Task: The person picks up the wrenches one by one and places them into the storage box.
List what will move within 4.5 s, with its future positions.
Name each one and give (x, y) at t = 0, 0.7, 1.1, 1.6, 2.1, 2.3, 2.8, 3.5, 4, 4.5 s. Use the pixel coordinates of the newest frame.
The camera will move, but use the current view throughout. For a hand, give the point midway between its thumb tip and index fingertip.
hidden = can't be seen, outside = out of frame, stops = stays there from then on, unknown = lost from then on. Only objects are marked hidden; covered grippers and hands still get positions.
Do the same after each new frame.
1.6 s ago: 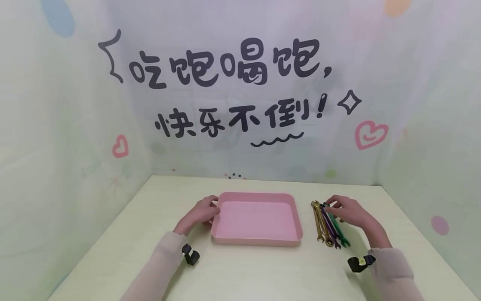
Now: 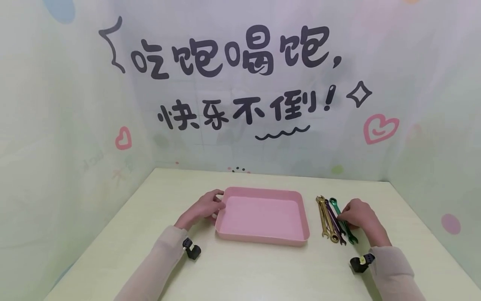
green combination wrench: (343, 221) (346, 220) (347, 219) (348, 212) (340, 206) (338, 203) (331, 199) (319, 196) (313, 193) (308, 195)
right hand: (334, 217) (337, 220) (339, 215) (339, 208) (331, 202) (328, 200) (321, 195) (309, 192) (302, 190) (298, 190)

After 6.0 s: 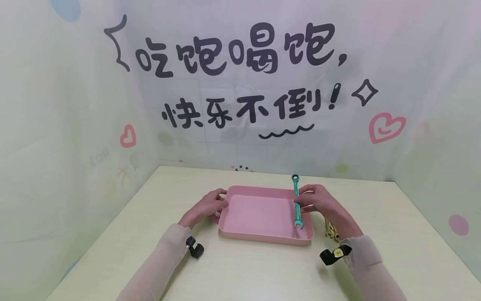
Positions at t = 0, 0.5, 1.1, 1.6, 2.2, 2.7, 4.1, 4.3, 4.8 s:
green combination wrench: (297, 201) (295, 207) (294, 212) (293, 215) stops
right hand: (288, 197) (286, 202) (285, 210) (284, 213) (284, 216) (284, 216) (298, 199) (305, 196) (317, 197)

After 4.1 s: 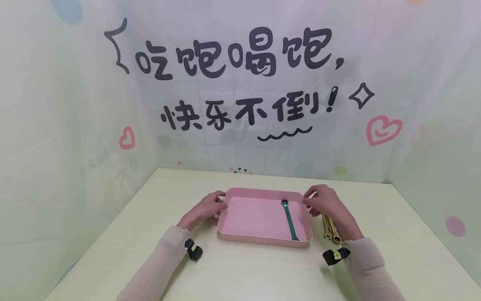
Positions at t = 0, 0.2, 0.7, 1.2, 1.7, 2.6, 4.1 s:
purple combination wrench: (337, 219) (337, 219) (337, 219) (337, 219) (338, 218) (341, 218) (330, 202)
right hand: (296, 200) (304, 198) (316, 199) (327, 209) (328, 213) (331, 217) (320, 199)

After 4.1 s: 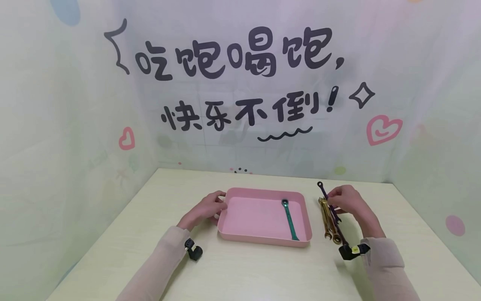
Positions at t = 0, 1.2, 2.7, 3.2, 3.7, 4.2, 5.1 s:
purple combination wrench: (330, 203) (320, 197) (313, 198) (310, 199) (307, 199) (305, 199) (300, 200)
right hand: (320, 200) (311, 195) (304, 196) (302, 196) (299, 196) (296, 196) (291, 198)

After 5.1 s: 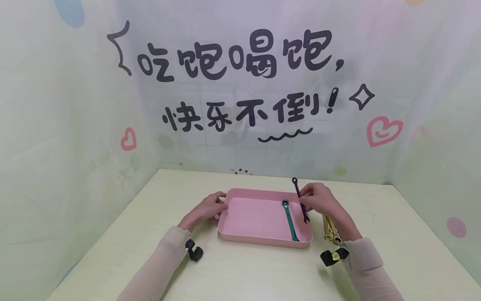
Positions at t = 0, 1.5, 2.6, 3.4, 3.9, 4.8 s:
purple combination wrench: (301, 200) (288, 206) (282, 220) stops
right hand: (292, 198) (279, 204) (272, 215) (289, 198) (310, 201) (321, 214)

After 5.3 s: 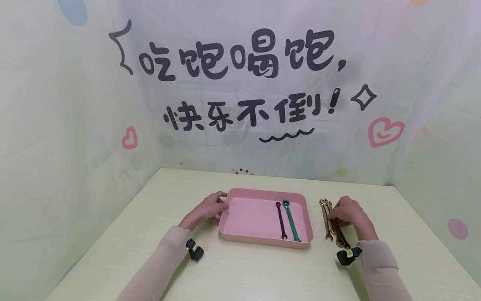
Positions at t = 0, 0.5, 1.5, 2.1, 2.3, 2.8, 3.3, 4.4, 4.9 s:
gold combination wrench: (335, 222) (337, 223) (339, 216) (334, 210) (331, 207) (322, 202) (308, 203) (280, 206) (274, 212)
right hand: (324, 216) (327, 216) (331, 207) (327, 199) (324, 198) (314, 193) (299, 193) (270, 198) (265, 206)

